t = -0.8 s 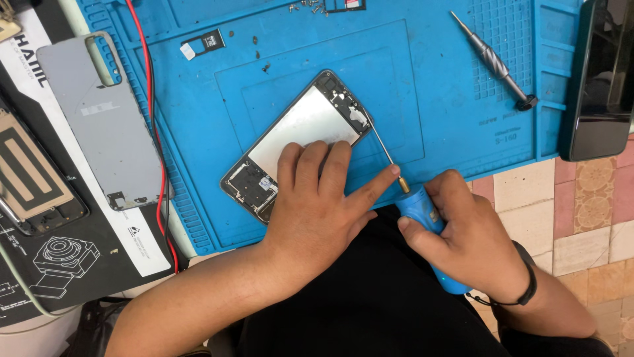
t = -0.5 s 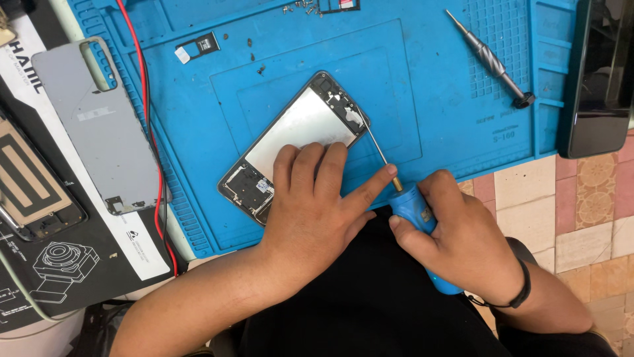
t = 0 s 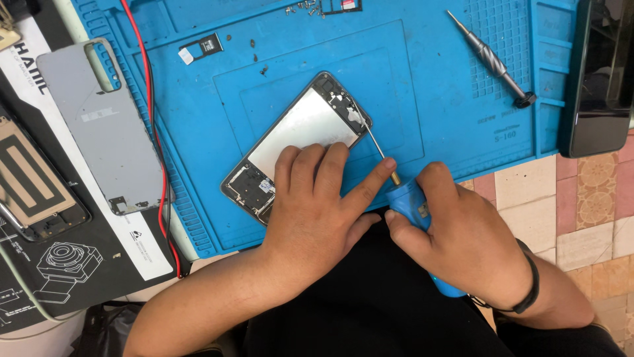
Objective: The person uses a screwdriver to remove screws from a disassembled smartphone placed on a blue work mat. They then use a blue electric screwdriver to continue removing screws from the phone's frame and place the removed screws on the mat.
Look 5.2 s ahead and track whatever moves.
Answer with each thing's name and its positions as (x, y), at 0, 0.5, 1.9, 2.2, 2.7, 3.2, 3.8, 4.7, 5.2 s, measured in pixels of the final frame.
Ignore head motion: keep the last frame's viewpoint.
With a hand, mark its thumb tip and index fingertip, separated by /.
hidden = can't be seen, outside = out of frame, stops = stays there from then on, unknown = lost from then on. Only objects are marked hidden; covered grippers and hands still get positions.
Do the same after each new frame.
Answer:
blue electric screwdriver: (410, 204) (408, 201) (407, 199) (406, 198) (403, 194) (406, 192) (411, 186) (467, 205) (422, 238)
disassembled smartphone frame with silver plate: (296, 148) (297, 148) (297, 150) (297, 150) (296, 151) (296, 152) (296, 152) (295, 162) (292, 180)
left hand: (375, 220)/(394, 164) (374, 223)/(388, 164) (378, 224)/(401, 173) (381, 224)/(399, 171) (378, 227)/(391, 172) (377, 228)/(392, 171) (373, 231)/(388, 173) (323, 196)/(328, 127) (348, 224)/(352, 177)
right hand: (392, 218)/(421, 189) (391, 215)/(420, 186) (392, 216)/(422, 195) (389, 217)/(422, 193) (388, 212)/(418, 185) (390, 210)/(421, 184) (393, 202)/(424, 175) (461, 227)/(469, 186) (416, 254)/(422, 226)

